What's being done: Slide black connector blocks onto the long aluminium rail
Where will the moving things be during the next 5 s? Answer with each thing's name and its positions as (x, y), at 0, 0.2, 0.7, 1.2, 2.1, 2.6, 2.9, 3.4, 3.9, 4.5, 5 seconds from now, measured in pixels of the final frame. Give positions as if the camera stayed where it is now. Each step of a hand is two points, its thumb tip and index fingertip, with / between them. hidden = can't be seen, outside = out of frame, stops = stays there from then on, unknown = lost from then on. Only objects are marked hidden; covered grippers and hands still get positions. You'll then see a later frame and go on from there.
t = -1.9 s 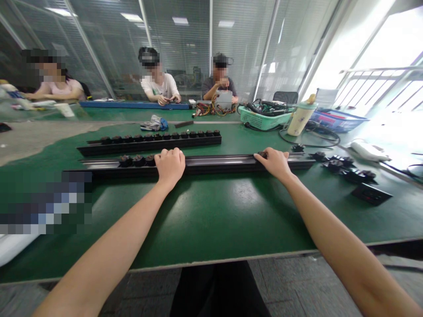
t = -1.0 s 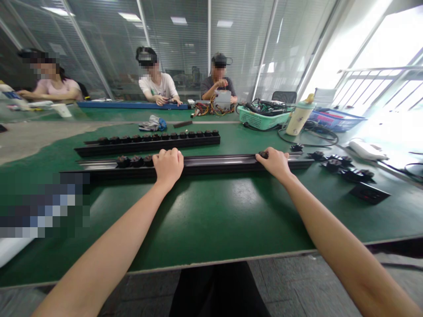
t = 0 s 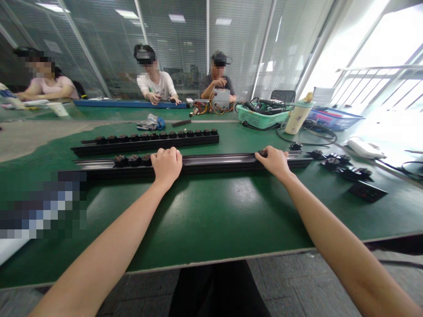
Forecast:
black connector block: (263, 153) (263, 154) (263, 153) (266, 153) (267, 153) (268, 154) (268, 153) (269, 153) (269, 153) (270, 154) (272, 154)
right hand: (257, 154)/(262, 157) (257, 154)/(262, 157) (258, 154)/(262, 157) (259, 153)/(264, 156) (261, 153)/(267, 156) (263, 153)/(268, 156) (262, 154)/(268, 155) (263, 153)/(269, 155) (264, 154)/(269, 155) (263, 155)/(269, 156) (267, 155)/(272, 156)

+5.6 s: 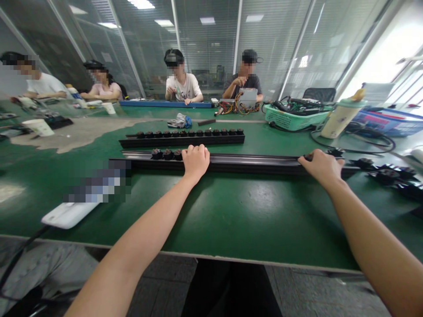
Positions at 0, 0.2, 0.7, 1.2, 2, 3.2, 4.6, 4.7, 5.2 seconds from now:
right hand: (301, 158)/(308, 160) (301, 158)/(308, 160) (300, 157)/(308, 161) (300, 157)/(308, 161) (302, 157)/(310, 161) (302, 157)/(312, 160) (306, 157)/(316, 158) (307, 157)/(317, 158) (311, 156)/(320, 158)

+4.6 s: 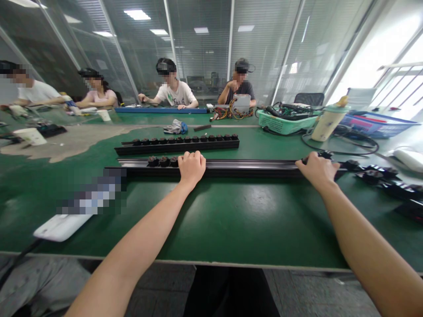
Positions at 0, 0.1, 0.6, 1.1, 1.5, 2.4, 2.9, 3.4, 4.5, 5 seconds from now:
black connector block: (305, 161) (306, 160) (307, 160) (308, 161) (308, 160) (310, 160) (310, 159) (311, 160) (315, 159) (315, 159)
right hand: (298, 160)/(307, 161) (299, 160)/(308, 161) (302, 159)/(311, 162) (302, 159)/(312, 162) (303, 159)/(312, 161) (303, 159)/(314, 160) (306, 159)/(315, 161) (306, 158)/(317, 159) (304, 160)/(311, 162) (305, 160)/(313, 162)

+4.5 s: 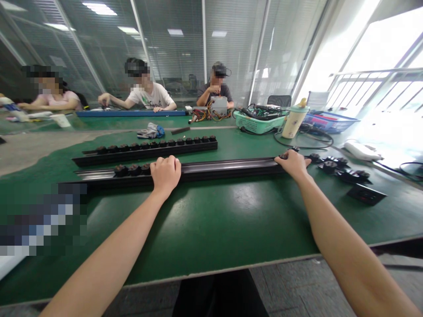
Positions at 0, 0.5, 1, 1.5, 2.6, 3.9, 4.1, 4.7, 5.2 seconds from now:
right hand: (276, 158)/(282, 159) (277, 158)/(284, 159) (280, 158)/(287, 159) (281, 158)/(288, 159) (284, 157)/(291, 159) (286, 157)/(296, 156) (288, 159)/(296, 156) stops

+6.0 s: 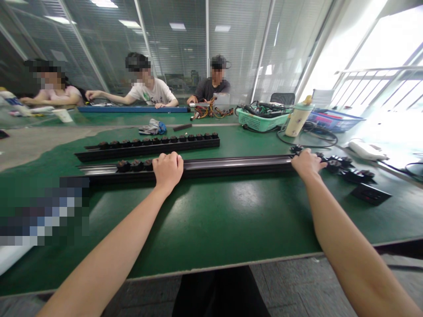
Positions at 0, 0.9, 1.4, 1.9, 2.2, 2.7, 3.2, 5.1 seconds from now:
black connector block: (298, 154) (300, 154) (302, 154) (304, 155) (306, 154) (308, 155) (312, 156) hidden
right hand: (296, 156)/(304, 155) (297, 156)/(306, 155) (299, 156)/(308, 155) (301, 157)/(310, 156) (301, 156)/(309, 156) (304, 157)/(311, 156) (305, 156)/(313, 156) unknown

